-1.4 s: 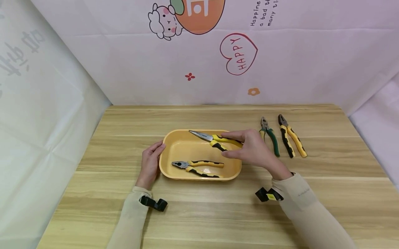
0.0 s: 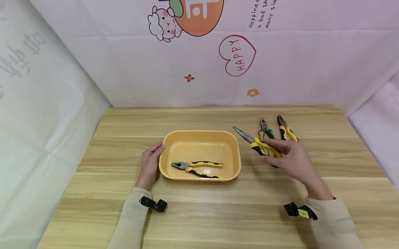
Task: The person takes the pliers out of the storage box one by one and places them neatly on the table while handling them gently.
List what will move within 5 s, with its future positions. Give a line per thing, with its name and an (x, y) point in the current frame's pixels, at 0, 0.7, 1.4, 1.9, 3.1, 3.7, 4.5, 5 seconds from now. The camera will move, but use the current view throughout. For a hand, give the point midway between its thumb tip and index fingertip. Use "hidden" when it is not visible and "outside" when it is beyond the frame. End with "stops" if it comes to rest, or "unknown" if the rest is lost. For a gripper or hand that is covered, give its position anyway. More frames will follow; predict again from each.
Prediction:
yellow and black needle-nose pliers: (256, 142) (273, 139) (290, 135) (309, 133) (314, 134) stops
right hand: (264, 149) (280, 145) (296, 141) (312, 138) (318, 138) (317, 139) stops

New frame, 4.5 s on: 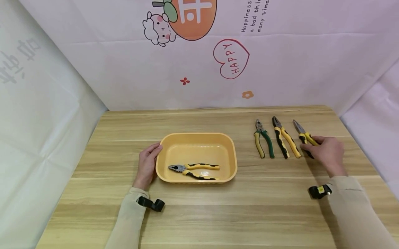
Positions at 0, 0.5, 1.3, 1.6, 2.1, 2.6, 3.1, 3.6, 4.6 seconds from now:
right hand: (310, 140) (310, 141) (308, 136) (300, 137) (283, 138) (263, 144) (251, 151) (234, 162) (219, 162)

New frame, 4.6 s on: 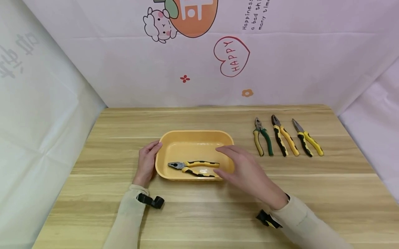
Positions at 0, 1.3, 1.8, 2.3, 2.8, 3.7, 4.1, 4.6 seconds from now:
right hand: (218, 160) (204, 165) (203, 167) (204, 170) (205, 166) (202, 166) (202, 166) (202, 163)

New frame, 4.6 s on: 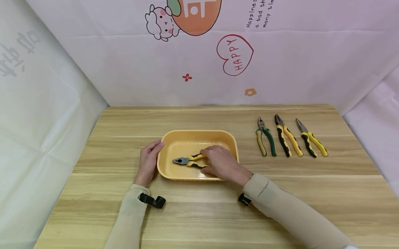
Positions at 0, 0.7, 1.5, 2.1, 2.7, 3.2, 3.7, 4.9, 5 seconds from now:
yellow and black combination pliers: (191, 162) (193, 160) (191, 151) (193, 143) (208, 130) (230, 123) (239, 125) (242, 126) (243, 126)
left hand: (168, 141) (168, 141) (168, 141) (168, 141) (167, 141) (164, 141) (160, 141) stops
right hand: (204, 163) (204, 162) (204, 155) (205, 148) (219, 139) (239, 133) (245, 133) (248, 131) (248, 131)

